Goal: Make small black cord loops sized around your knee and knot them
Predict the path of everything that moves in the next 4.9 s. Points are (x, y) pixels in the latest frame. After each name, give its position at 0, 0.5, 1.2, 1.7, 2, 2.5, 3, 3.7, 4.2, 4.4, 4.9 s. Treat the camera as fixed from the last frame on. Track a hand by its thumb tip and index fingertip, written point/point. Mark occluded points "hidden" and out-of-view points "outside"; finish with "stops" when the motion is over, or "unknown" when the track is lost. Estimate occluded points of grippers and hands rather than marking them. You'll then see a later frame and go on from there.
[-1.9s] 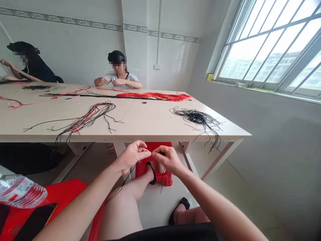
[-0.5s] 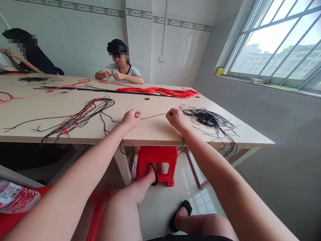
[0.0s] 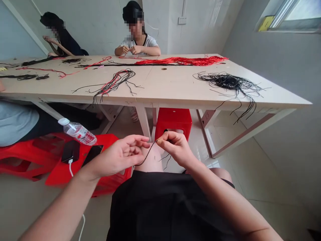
thin black cord: (151, 147) (161, 159) (163, 160) (170, 169) (170, 167) (170, 160) (170, 161) (156, 160) (159, 162) (160, 161) (167, 160)
left hand: (144, 156)/(147, 141) (161, 162)/(162, 156) (159, 164)/(158, 167) (171, 166)/(170, 169) (171, 166)/(169, 169) (167, 160)/(166, 164) (162, 158)/(157, 161) (154, 160)/(153, 163) (161, 165)/(157, 166) (158, 163)/(155, 165) (159, 162)/(157, 164)
right hand: (157, 141)/(161, 146) (162, 160)/(164, 167) (169, 162)/(166, 162) (172, 164)/(173, 168) (174, 164)/(174, 169) (172, 169)/(173, 174) (196, 158)/(198, 162) (157, 158)/(157, 161) (159, 158)/(159, 162) (164, 158)/(163, 160) (178, 148)/(178, 141)

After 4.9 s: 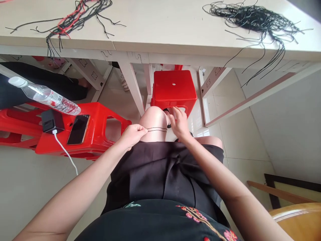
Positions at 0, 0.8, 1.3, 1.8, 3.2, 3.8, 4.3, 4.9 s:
thin black cord: (156, 129) (148, 117) (149, 114) (149, 114) (149, 114) (150, 114) (149, 114) (147, 114)
left hand: (148, 131)/(145, 134) (146, 120)/(143, 120) (147, 118)/(143, 118) (146, 118)/(143, 118) (146, 117)/(145, 117) (147, 117)/(146, 117) (143, 116)/(142, 114) (141, 116)/(140, 111)
right hand: (170, 116)/(171, 109) (148, 96)/(155, 90) (146, 92)/(151, 86) (145, 92)/(153, 88) (146, 91)/(154, 88) (149, 89)/(153, 93) stops

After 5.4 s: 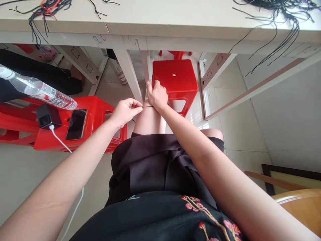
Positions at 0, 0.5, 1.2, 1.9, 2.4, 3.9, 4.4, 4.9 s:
thin black cord: (147, 107) (147, 107) (145, 108) (145, 108) (146, 108) (155, 107) (151, 91) (164, 24)
left hand: (143, 109)/(141, 107) (140, 108)/(139, 102) (139, 110)/(138, 106) (138, 107)/(137, 109) (141, 111)/(140, 106) (150, 106)/(148, 100) (154, 89)/(142, 84) (143, 27)/(137, 28)
right hand: (148, 82)/(152, 86) (147, 82)/(151, 88) (148, 83)/(151, 89) (147, 83)/(150, 90) (147, 83)/(150, 90) (156, 83)/(152, 92) (151, 90)/(151, 92) (191, 19)/(194, 31)

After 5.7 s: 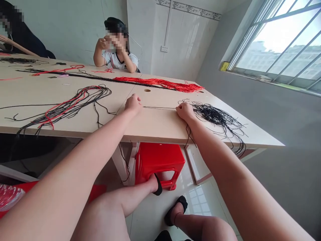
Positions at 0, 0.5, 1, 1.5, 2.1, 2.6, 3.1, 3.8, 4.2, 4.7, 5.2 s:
thin black cord: (159, 107) (159, 108) (158, 108) (140, 226) hidden outside outside outside outside outside outside
left hand: (140, 108)/(140, 102) (141, 108)/(140, 101) (140, 108)/(140, 101) (101, 210)/(109, 198) unknown
right hand: (178, 109)/(177, 111) (178, 109)/(176, 111) (178, 109)/(176, 111) (157, 205)/(161, 214) unknown

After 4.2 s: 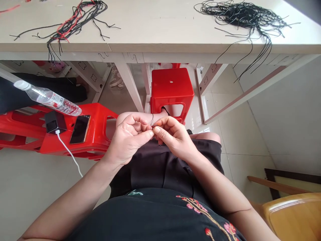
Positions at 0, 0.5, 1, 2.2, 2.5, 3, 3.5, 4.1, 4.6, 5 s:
thin black cord: (152, 126) (153, 130) (159, 128) (166, 122) (160, 128) (164, 124) (166, 124) (164, 124) stops
left hand: (156, 134)/(146, 126) (152, 133)/(145, 127) (148, 128)/(134, 123) (167, 118)/(150, 114) (159, 118)/(148, 116) (168, 124)/(158, 118) (162, 117)/(151, 112) (161, 116)/(153, 112) (159, 115)/(151, 112) (163, 120)/(155, 116)
right hand: (154, 128)/(158, 128) (154, 136)/(158, 124) (183, 124)/(180, 123) (174, 128)/(168, 128) (166, 148)/(163, 147) (168, 123)/(169, 126) (175, 138)/(173, 136) (174, 137)/(170, 135) (175, 138)/(171, 136) (168, 134)/(165, 137)

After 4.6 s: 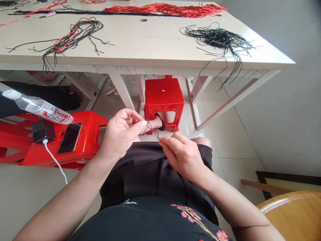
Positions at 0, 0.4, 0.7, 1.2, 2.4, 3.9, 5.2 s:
thin black cord: (152, 129) (151, 129) (150, 130) (144, 132) (119, 135) (130, 140) (131, 134)
left hand: (148, 123)/(140, 120) (151, 127)/(144, 123) (152, 128)/(145, 125) (147, 130)/(137, 126) (123, 136)/(112, 134) (132, 138)/(121, 133) (130, 133)/(123, 130)
right hand: (163, 143)/(160, 142) (156, 140)/(154, 143) (153, 135)/(154, 139) (146, 142)/(148, 144) (121, 142)/(122, 142) (126, 138)/(132, 136) (140, 138)/(140, 141)

